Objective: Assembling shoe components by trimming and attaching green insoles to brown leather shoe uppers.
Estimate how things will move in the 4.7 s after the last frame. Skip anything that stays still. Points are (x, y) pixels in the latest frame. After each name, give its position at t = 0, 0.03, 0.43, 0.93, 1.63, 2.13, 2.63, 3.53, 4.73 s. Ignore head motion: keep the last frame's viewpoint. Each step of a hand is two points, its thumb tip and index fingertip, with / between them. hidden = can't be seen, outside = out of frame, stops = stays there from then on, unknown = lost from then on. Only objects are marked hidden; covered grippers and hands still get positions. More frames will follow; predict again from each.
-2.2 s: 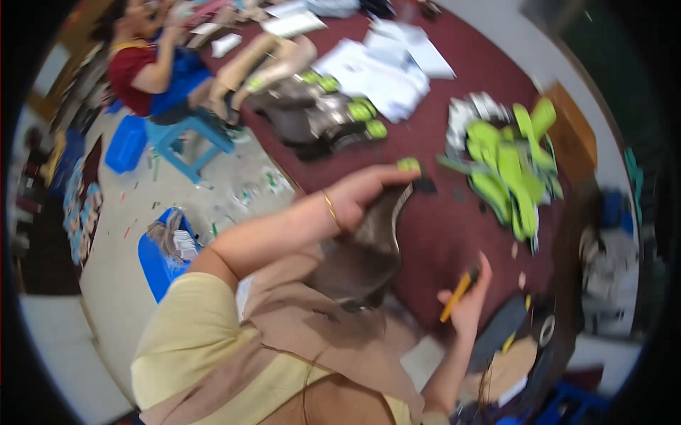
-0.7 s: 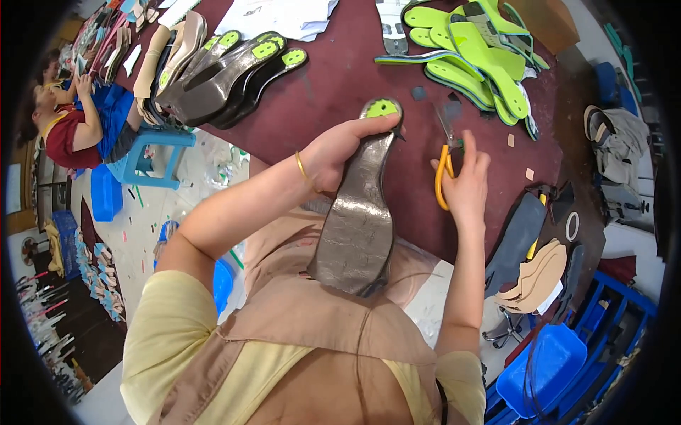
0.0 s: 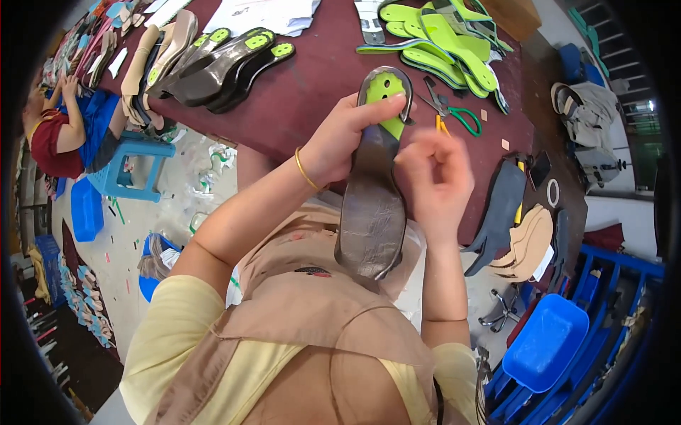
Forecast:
bronze leather-wrapped insole: (375, 178) (377, 179) (411, 175) (419, 156) (405, 179) (410, 226) (413, 214) (352, 138) (274, 98)
left hand: (397, 96)/(408, 107) (403, 102)/(414, 113) (442, 123)/(447, 136) (436, 140)/(431, 142) (425, 131)/(428, 136) (437, 170)/(443, 180) (426, 188)/(432, 205) (323, 78)/(377, 97) (301, 102)/(280, 84)
right hand: (410, 146)/(416, 141) (421, 141)/(424, 138) (436, 142)/(433, 156) (441, 144)/(441, 155) (420, 164)/(442, 153) (447, 192)/(462, 175) (475, 163)/(440, 152) (343, 107)/(356, 73) (380, 145)/(381, 136)

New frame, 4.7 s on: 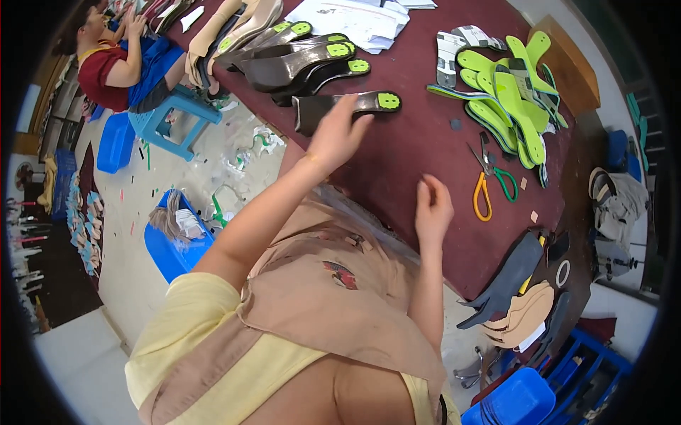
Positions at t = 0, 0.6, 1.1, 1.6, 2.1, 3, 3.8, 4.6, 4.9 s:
bronze leather piece with dark gray backing: (509, 276) (509, 276) (509, 276) (510, 280) (467, 206) (392, 154) (389, 168) stops
green insole with white and gray underside: (447, 56) (447, 56) (447, 56) (447, 56) (447, 56) (455, 44) (491, 84) (407, 69) (409, 68)
left hand: (363, 121)/(347, 96) (275, 95)/(272, 100) (286, 97)/(275, 112) (296, 124)/(295, 137) (441, 215)/(445, 220) (382, 137)/(380, 141) (414, 90)/(415, 80) (372, 120)/(376, 116) (370, 125)/(364, 121)
right hand: (422, 184)/(426, 177) (321, 134)/(323, 108) (327, 133)/(322, 115) (509, 242)/(523, 246) (453, 228)/(463, 219) (432, 63)/(453, 47) (496, 102)/(479, 68) (419, 68)/(385, 63) (415, 76)/(393, 57)

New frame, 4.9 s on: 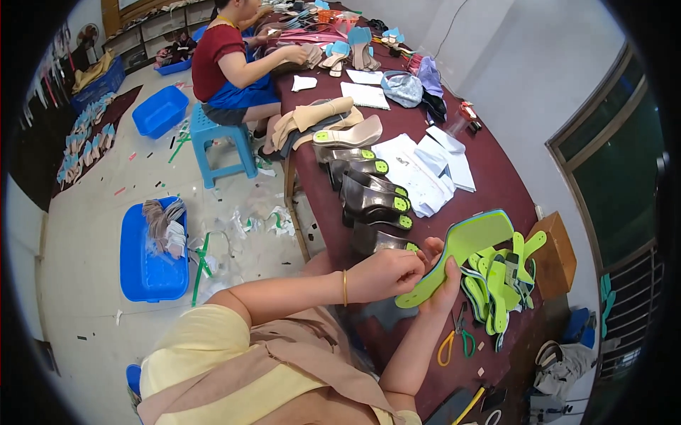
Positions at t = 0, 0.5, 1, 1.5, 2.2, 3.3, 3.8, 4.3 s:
green insole with white and gray underside: (452, 253) (491, 290) (446, 256) (424, 265) (403, 292) (430, 327) (430, 350) (440, 329)
left hand: (417, 279)/(416, 275) (310, 259)/(301, 259) (401, 285)/(403, 287) (383, 303)/(384, 298) (399, 261)/(402, 254) unknown
right hand: (453, 259)/(444, 238) (488, 294)/(469, 299) (441, 265)/(423, 270) (415, 277)/(396, 273) (399, 299)/(383, 310) (423, 328)/(408, 322) (420, 357)/(406, 351) (432, 335)/(422, 329)

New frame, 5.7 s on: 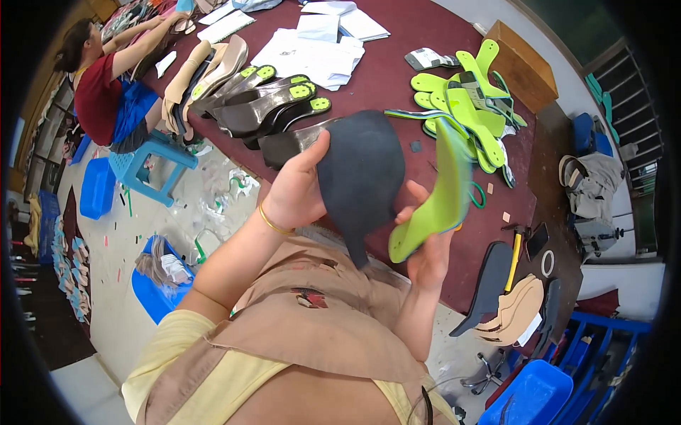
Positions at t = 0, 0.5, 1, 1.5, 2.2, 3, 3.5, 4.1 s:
bronze leather piece with dark gray backing: (360, 181) (371, 172) (356, 172) (361, 156) (350, 179) (351, 182) (354, 153) (404, 223)
green insole with white and gray underside: (442, 197) (432, 165) (400, 138) (406, 129) (389, 181) (389, 179) (388, 160) (429, 241)
left hand: (322, 128)/(370, 136) (339, 144)/(387, 148) (330, 139)/(377, 144) (330, 142)/(368, 137) (340, 133)/(387, 136) unknown
right hand: (432, 232)/(443, 183) (377, 198)/(462, 168) (376, 173)/(423, 136) (396, 161)/(437, 129) (372, 223)/(419, 189) (368, 217)/(414, 183) (388, 217)/(430, 167) (444, 252)/(437, 236)

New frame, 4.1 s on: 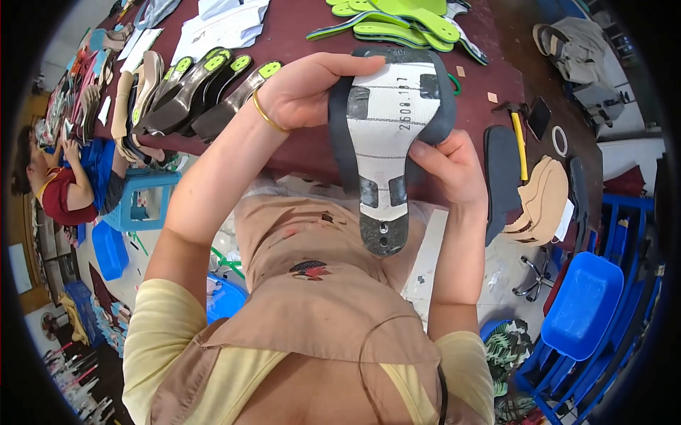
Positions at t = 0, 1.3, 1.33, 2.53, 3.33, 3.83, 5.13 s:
bronze leather piece with dark gray backing: (343, 133) (281, 96) (280, 97) (359, 95) (381, 104) (377, 113) (320, 130)
green insole with white and gray underside: (386, 143) (325, 85) (323, 83) (351, 92) (380, 97) (387, 115) (345, 138)
left hand: (375, 55)/(399, 71) (288, 49)/(334, 45) (284, 47)/(328, 42) (306, 53)/(350, 67) (390, 90)/(405, 102) (395, 135)/(405, 143) (365, 152)/(371, 136)
right hand: (412, 149)/(395, 133) (323, 119)/(320, 89) (320, 112)/(317, 88) (346, 118)/(346, 100) (404, 131)/(402, 118) (419, 120)/(418, 145) (392, 159)/(396, 142)

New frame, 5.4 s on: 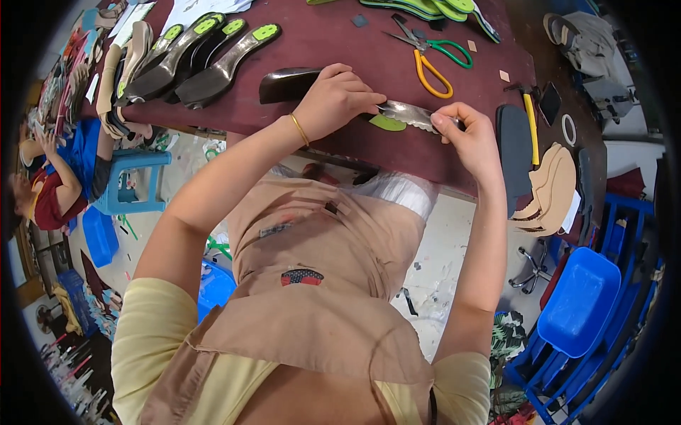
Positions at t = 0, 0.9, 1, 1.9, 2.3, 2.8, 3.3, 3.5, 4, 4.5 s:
scissors with yellow and green handles: (428, 53) (428, 53) (428, 53) (420, 49) (401, 101) (370, 137) (362, 137) (400, 67) (362, 40) (362, 40)
bronze leather piece with dark gray backing: (346, 96) (306, 150) (308, 155) (323, 155) (295, 179) (322, 191) (319, 201) (307, 175) (300, 164) (304, 158)
green insole with white and gray underside: (356, 103) (324, 135) (320, 137) (324, 142) (297, 164) (322, 180) (319, 186) (306, 164) (299, 144) (308, 141)
left hand: (373, 111)/(380, 100) (347, 130)/(329, 123) (345, 116)/(332, 119) (338, 82)/(344, 96) (303, 73)/(306, 92) (323, 90)/(334, 105) (328, 101)/(341, 113) (306, 82)/(322, 95) (293, 77)/(314, 85) (312, 82)/(319, 93)
right hand: (434, 120)/(436, 121) (379, 140)/(379, 140) (372, 137)/(371, 137) (428, 81)/(434, 66) (392, 138)/(408, 77) (369, 156)/(372, 121) (356, 150)/(364, 115) (393, 91)/(405, 54) (312, 138)/(322, 129) (322, 117)/(338, 129)

